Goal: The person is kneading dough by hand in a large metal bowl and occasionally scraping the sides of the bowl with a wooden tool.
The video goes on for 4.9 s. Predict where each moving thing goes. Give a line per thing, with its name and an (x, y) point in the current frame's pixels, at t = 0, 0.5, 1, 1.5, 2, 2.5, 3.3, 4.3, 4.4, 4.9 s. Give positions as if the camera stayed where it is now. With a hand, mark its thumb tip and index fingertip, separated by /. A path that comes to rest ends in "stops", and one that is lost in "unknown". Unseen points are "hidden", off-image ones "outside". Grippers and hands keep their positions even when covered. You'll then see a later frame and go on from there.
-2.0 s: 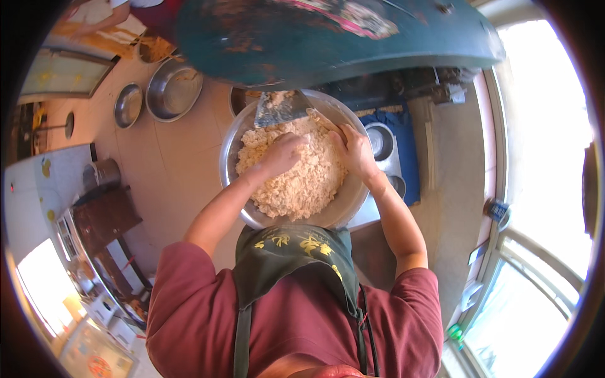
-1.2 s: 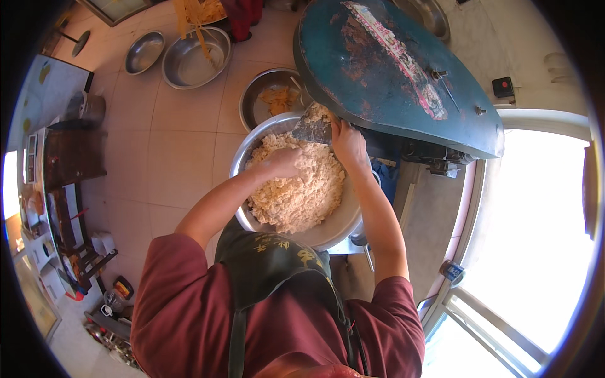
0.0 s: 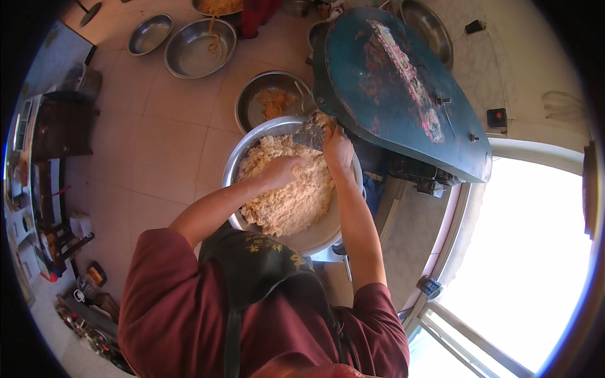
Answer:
wooden stick tool: (330, 124) (333, 127) (324, 127) (323, 120) (340, 149) (357, 178) (340, 194) (325, 152) (333, 170) (309, 197)
left hand: (295, 178)/(300, 162) (301, 171)/(301, 161) (292, 171)/(298, 161) (298, 180)/(302, 168) (309, 144)/(323, 127) (299, 165)/(302, 141) (305, 173)/(312, 157) (302, 193)/(308, 182) (295, 186)/(301, 179) (294, 186)/(301, 180)
right hand: (324, 132)/(331, 132) (330, 131)/(338, 133) (317, 133)/(325, 130) (324, 129)/(323, 123) (327, 132)/(333, 133) (356, 191)/(358, 189) (340, 206)/(341, 202) (331, 161)/(334, 162) (334, 181)/(335, 181) (312, 205)/(313, 208)

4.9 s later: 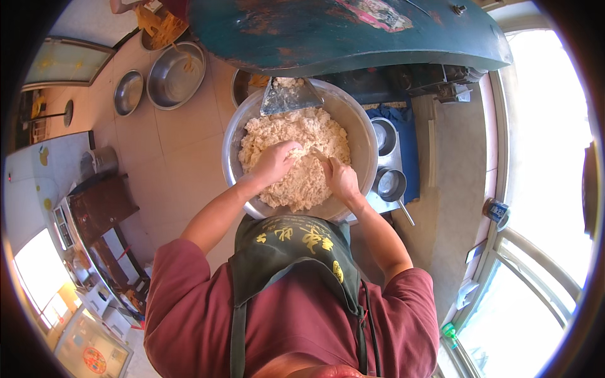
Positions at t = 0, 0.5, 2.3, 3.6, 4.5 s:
wooden stick tool: (320, 158) (329, 160) (295, 77) (306, 95) (299, 83)
left hand: (294, 156)/(299, 146) (308, 158)/(314, 149) (302, 153)/(303, 130) (314, 147)/(317, 140) (305, 140)/(310, 123)
right hand: (327, 165)/(331, 167) (335, 174)/(339, 171) (296, 84)/(295, 74) (307, 99)/(318, 100) (300, 87)/(311, 89)

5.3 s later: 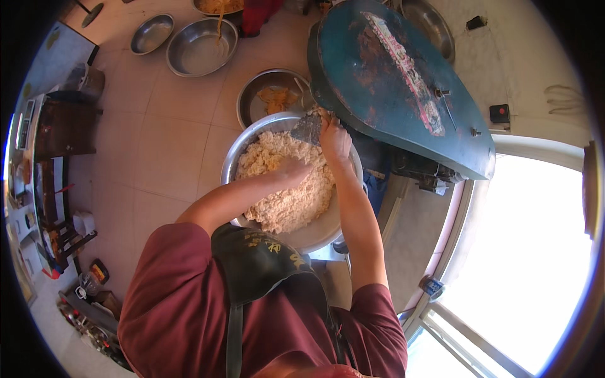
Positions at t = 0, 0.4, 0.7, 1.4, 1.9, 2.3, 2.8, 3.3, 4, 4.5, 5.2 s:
wooden stick tool: (325, 119) (328, 118) (322, 119) (317, 120) (333, 132) (329, 130) (324, 128) (327, 133) (330, 124) stops
left hand: (293, 179)/(303, 170) (299, 174)/(312, 165) (300, 174)/(312, 166) (298, 176)/(307, 164) (314, 134)/(320, 110) (307, 132)/(322, 115) (330, 173)/(335, 162) (308, 188)/(322, 171) (302, 189)/(299, 170) (295, 193)/(297, 173) (305, 190)/(309, 173)
right hand: (323, 122)/(331, 124) (326, 126)/(333, 130) (318, 126)/(326, 126) (314, 126)/(321, 124) (335, 139)/(340, 146) (328, 132)/(331, 137) (328, 136)/(333, 138) (328, 139)/(334, 145) (330, 129)/(337, 136) stops

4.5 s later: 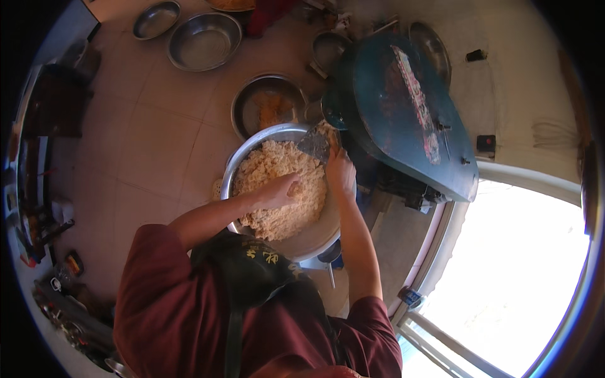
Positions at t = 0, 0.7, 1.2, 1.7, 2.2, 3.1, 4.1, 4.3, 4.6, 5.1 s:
wooden stick tool: (333, 138) (335, 142) (339, 139) (333, 137) (346, 166) (328, 199) (338, 182) (327, 147) (333, 144) (328, 129)
crumbly dough: (281, 190) (279, 186) (278, 183) (281, 183) (293, 195) (284, 192) stops
left hand: (294, 203)/(297, 183) (303, 200)/(309, 184) (307, 204)/(314, 187) (308, 179)/(317, 160) (292, 152)/(299, 140) (278, 197)/(292, 178) (276, 179)/(284, 165) (270, 179)/(282, 170) (278, 177)/(290, 161) (269, 204)/(281, 190)
right hand: (332, 149)/(338, 157) (334, 148)/(340, 154) (337, 146)/(341, 147) (332, 140)/(337, 143) (350, 178)/(352, 177) (328, 212)/(332, 208) (338, 193)/(341, 191) (330, 153)/(333, 158) (336, 153)/(339, 156) (328, 136)/(334, 136)

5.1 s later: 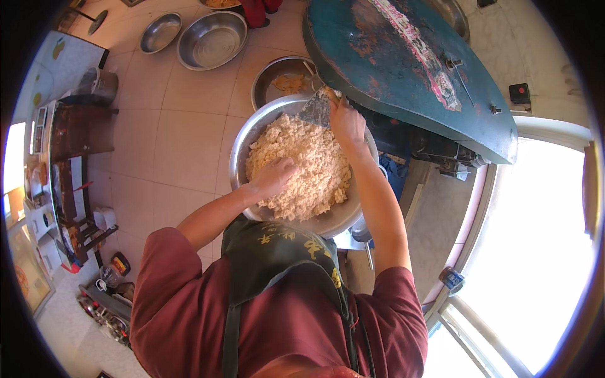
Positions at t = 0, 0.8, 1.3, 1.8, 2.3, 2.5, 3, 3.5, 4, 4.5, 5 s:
wooden stick tool: (332, 97) (334, 101) (339, 116) (333, 111) (334, 100) (327, 101) (345, 126) (339, 116) (333, 106) (335, 104) (335, 115)
left hand: (286, 185)/(295, 170) (301, 170)/(302, 154) (301, 141)/(304, 127) (287, 178)/(297, 156) (299, 168)/(306, 153) (312, 160)/(315, 145) (319, 120)/(334, 100) (318, 116)/(328, 94) (308, 117)/(320, 100) (300, 177)/(311, 160) (302, 175)/(315, 157)
right hand: (333, 105)/(342, 104) (329, 107)/(339, 100) (340, 125)/(349, 130) (340, 125)/(340, 118) (331, 104)/(334, 94) (325, 110)/(329, 102) (348, 131)/(351, 136) (334, 114)/(339, 119) (337, 115)/(335, 109) (339, 113)/(335, 102) (340, 123)/(339, 110)

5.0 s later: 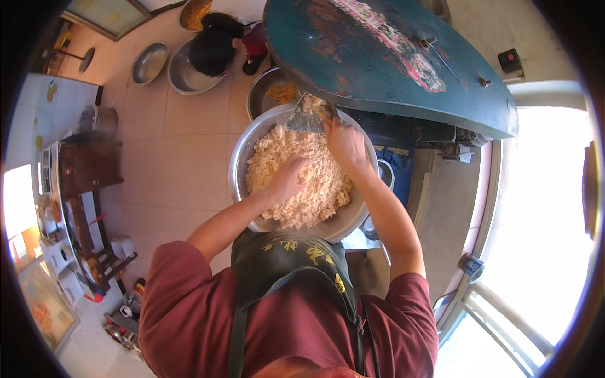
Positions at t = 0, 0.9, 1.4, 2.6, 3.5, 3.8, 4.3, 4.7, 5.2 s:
wooden stick tool: (324, 115) (322, 105) (322, 99) (339, 134) (323, 108) (321, 102) (320, 106) (325, 101) (334, 109)
left hand: (303, 180)/(312, 161) (293, 177)/(296, 169) (293, 182)/(304, 177) (281, 135)/(274, 127) (311, 183)/(323, 168) (307, 179)/(318, 162) (311, 181)/(316, 163) (315, 181)/(317, 162) (316, 124)/(322, 99)
right hand: (331, 123)/(327, 110) (324, 112)/(334, 115) (322, 103)/(332, 103) (346, 147)/(350, 140) (322, 110)/(329, 108) (319, 107)/(329, 101) (321, 116)/(329, 116) (321, 108)/(331, 106) (337, 115)/(345, 119)

